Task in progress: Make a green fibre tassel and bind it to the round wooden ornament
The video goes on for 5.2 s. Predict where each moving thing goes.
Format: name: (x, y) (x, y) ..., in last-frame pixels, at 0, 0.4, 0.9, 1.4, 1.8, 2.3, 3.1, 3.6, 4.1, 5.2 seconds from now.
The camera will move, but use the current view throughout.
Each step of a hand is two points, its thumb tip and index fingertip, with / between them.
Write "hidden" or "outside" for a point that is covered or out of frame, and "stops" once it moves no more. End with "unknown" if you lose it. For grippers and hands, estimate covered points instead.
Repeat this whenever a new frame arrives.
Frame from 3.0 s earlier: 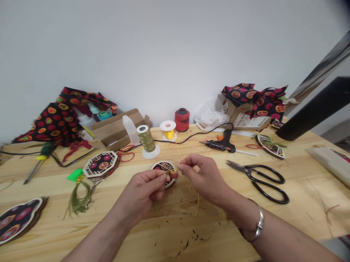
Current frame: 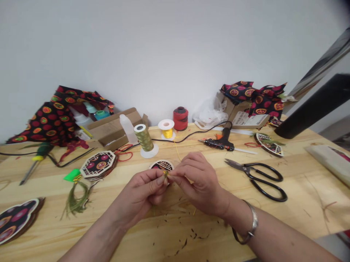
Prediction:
green fibre tassel bundle: (165, 176) (166, 177) (167, 178) (168, 179) (169, 181) (171, 185) (172, 180) (171, 176) (169, 176) (164, 173)
yellow cord: (170, 172) (170, 174) (170, 175) (171, 176) (171, 177) (182, 174) (179, 172) (174, 171) (172, 173) (173, 166)
left hand: (167, 177)/(169, 182) (170, 181)/(167, 187) (168, 181)/(167, 188) (169, 184)/(170, 191) (170, 185)/(171, 195) (171, 187)/(172, 198) (172, 184)/(171, 193) (169, 176)/(171, 182) (169, 172)/(171, 183) (167, 171)/(168, 179)
right hand: (173, 175)/(173, 179) (172, 174)/(172, 179) (172, 174)/(172, 179) (173, 174)/(173, 179) (172, 176)/(170, 180) (173, 176)/(170, 180) (174, 174)/(174, 179) (174, 171)/(174, 175) (173, 173)/(174, 180) (176, 166)/(171, 168)

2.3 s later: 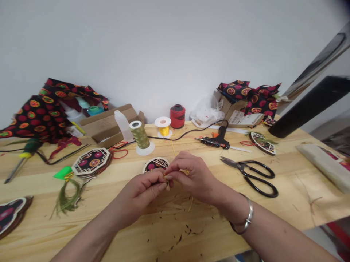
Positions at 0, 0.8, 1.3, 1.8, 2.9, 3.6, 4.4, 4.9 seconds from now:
green fibre tassel bundle: (167, 182) (167, 178) (167, 174) (164, 174) (160, 170) (163, 171) stops
yellow cord: (178, 171) (175, 169) (170, 169) (168, 170) (170, 163) (167, 169) stops
left hand: (167, 184)/(167, 195) (168, 182)/(166, 190) (165, 173)/(167, 179) (164, 169)/(167, 180) (163, 168)/(164, 176) (163, 171)/(166, 176) (164, 173)/(168, 174) (163, 174)/(168, 174)
right hand: (169, 174)/(165, 177) (170, 171)/(170, 176) (170, 168)/(170, 172) (168, 170)/(169, 178) (172, 163)/(167, 166) (167, 170)/(167, 172) stops

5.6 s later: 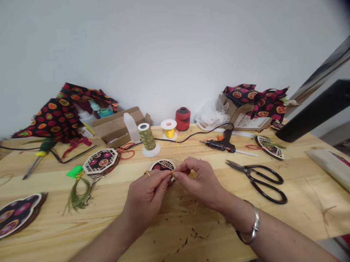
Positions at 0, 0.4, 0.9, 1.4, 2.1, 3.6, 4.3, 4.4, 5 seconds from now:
right hand: (177, 174)/(175, 178) (175, 172)/(174, 171) (175, 172)/(175, 175) (175, 174)/(174, 176) (174, 171)/(173, 172) (175, 167)/(176, 168) (171, 174)/(173, 175) stops

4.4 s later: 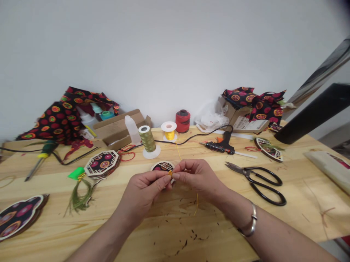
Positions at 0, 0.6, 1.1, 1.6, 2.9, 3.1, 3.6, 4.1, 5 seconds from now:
left hand: (171, 176)/(173, 179) (171, 179)/(174, 183) (171, 180)/(175, 185) (172, 181)/(175, 187) (169, 179)/(173, 180) (170, 179)/(173, 182) (170, 179)/(175, 180) (170, 180)/(173, 185) (171, 179)/(174, 181)

